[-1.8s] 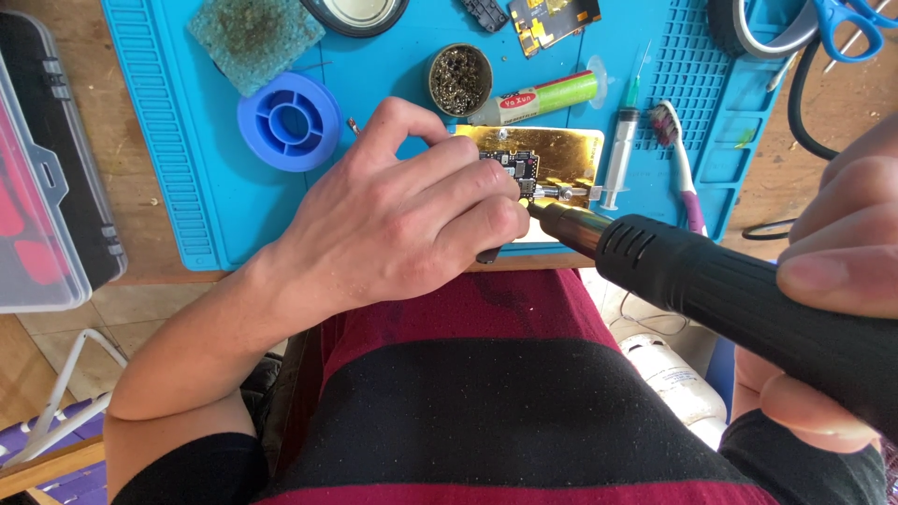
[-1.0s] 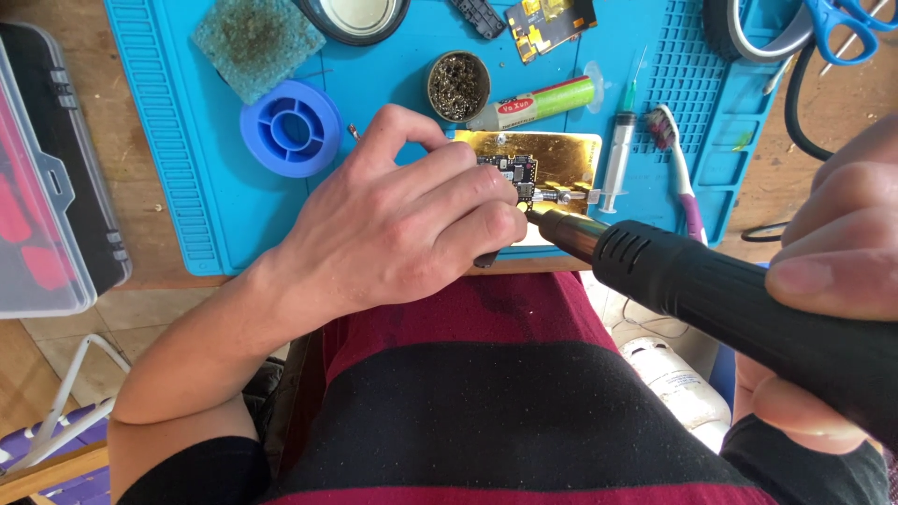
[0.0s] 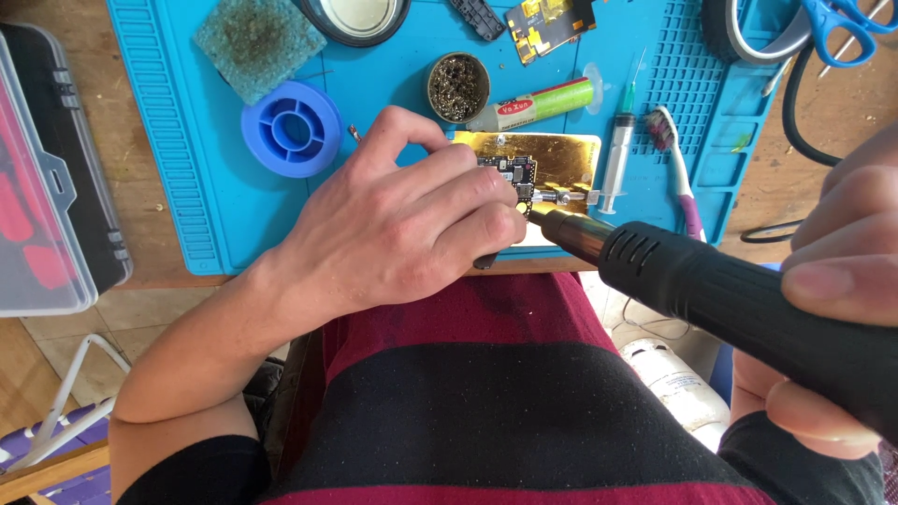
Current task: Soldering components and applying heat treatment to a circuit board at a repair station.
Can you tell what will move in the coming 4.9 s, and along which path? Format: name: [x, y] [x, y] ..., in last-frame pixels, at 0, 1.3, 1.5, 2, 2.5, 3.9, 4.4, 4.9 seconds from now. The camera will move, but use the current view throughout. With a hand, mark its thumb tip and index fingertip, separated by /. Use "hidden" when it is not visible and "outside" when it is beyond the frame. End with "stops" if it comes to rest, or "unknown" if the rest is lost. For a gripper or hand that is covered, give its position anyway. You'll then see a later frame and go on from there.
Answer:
black hot air gun: [734, 299] [727, 296] [726, 297] [731, 297] [736, 299] hidden outside outside
black curved tweezers: [485, 261] [457, 248] [452, 253] [454, 252] [472, 252] [459, 245] hidden hidden
left hand: [520, 195]/[492, 223] [472, 159]/[490, 203] [473, 161]/[493, 204] [502, 197]/[488, 219] [499, 186]/[487, 223] [507, 183]/[504, 212] [498, 224]/[498, 221] unknown
right hand: [806, 389]/[791, 273] [784, 409]/[775, 269] [796, 423]/[777, 277] [799, 381]/[780, 268] [807, 358]/[793, 259] unknown

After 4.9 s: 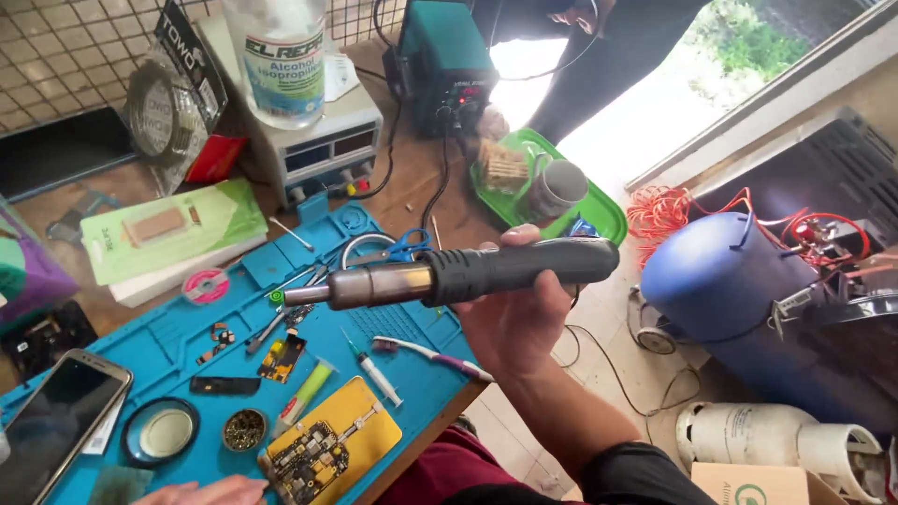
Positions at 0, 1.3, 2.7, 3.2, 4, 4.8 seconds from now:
black hot air gun: [470, 274] [453, 230] [456, 277] [459, 282] [454, 284] [485, 305]
right hand: [543, 274]/[505, 241] [553, 290]/[513, 276] [537, 309]/[503, 299] [532, 312]/[499, 300] [527, 315]/[496, 302] unknown

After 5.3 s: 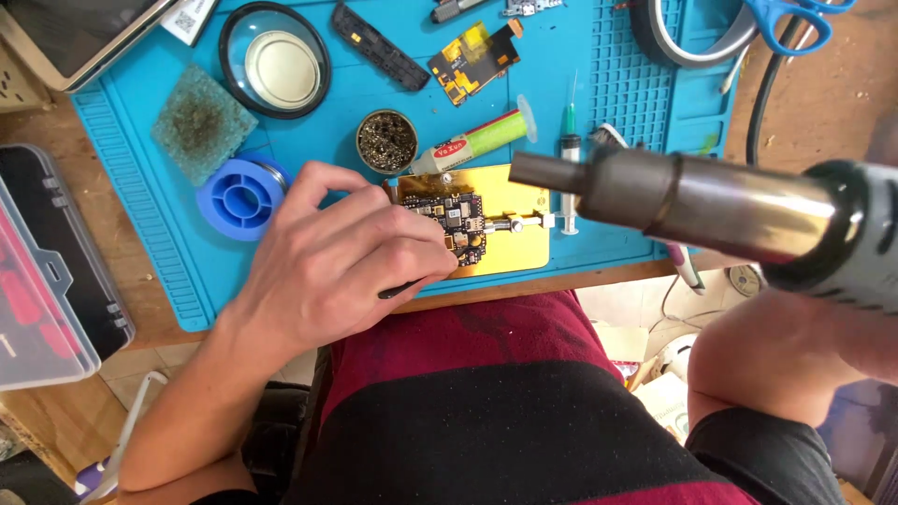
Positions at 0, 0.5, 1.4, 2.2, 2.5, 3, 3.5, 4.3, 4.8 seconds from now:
black hot air gun: [828, 227] [748, 306] [688, 315] [693, 312] [691, 311] [695, 310] [695, 311] [687, 311] [702, 307]
left hand: [437, 229]/[447, 258] [445, 229]/[438, 256] [446, 232]/[429, 256] [441, 228]/[424, 261] stops
right hand: [786, 211]/[758, 145] [807, 329]/[809, 261] [754, 385]/[734, 290] [767, 367]/[746, 288] [765, 376]/[741, 289] [763, 365]/[744, 285] [767, 355]/[748, 284] [759, 380]/[739, 289] [766, 349]/[749, 277]

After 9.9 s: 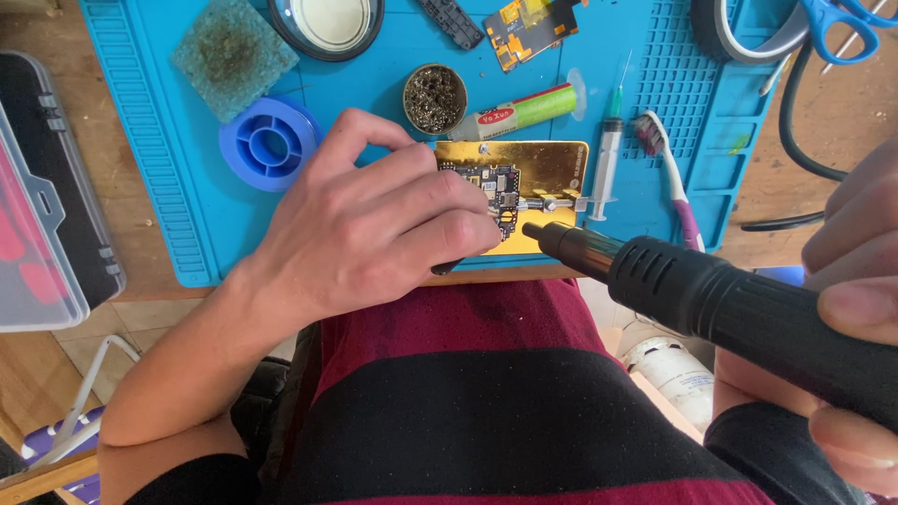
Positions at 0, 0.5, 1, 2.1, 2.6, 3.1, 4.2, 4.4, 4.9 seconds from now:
black hot air gun: hidden hidden [753, 320] [731, 307] [733, 308] [732, 308] [737, 306] stops
black curved tweezers: [449, 265] [449, 267] [436, 263] [401, 227] [404, 226] stops
left hand: [482, 191]/[484, 228] [482, 191]/[480, 232] [478, 184]/[482, 218] [422, 197]/[432, 188] [423, 192]/[435, 184] [430, 193]/[437, 184] stops

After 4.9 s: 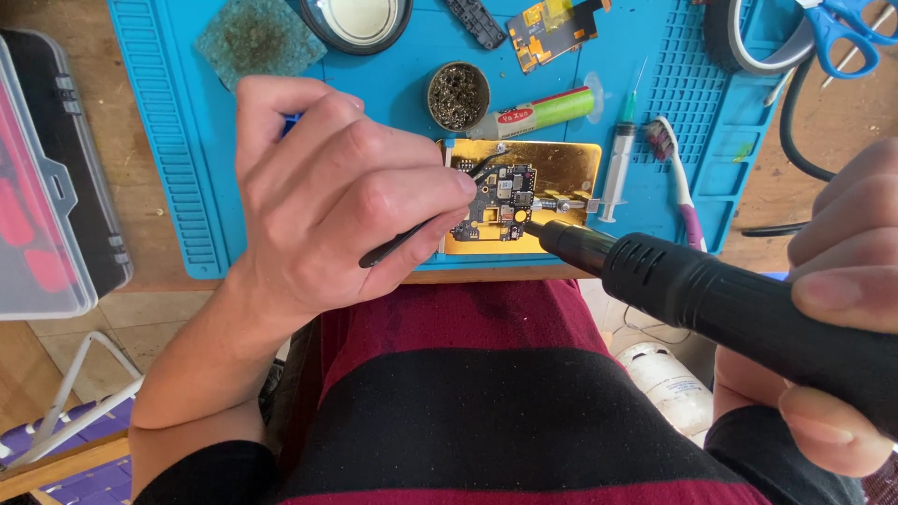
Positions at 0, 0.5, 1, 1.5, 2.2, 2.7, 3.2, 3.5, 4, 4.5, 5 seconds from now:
black hot air gun: [742, 309] [744, 310] [742, 310] [737, 308] outside outside outside outside outside outside outside
black curved tweezers: [429, 220] [429, 221] [430, 220] [429, 219] [308, 287] [655, 250] [879, 255] outside outside [743, 101] [570, 306]
left hand: [457, 182]/[459, 180] [454, 181]/[458, 182] [457, 180]/[459, 177] [457, 189]/[459, 180] [322, 318]/[323, 247] [747, 329]/[734, 204] outside outside outside [779, 157]/[754, 125] [635, 332]/[641, 215]
right hand: [809, 355]/[807, 288] [815, 357]/[812, 295] [817, 348]/[809, 292] [812, 361]/[807, 289] outside outside outside [684, 328]/[706, 285] outside outside outside

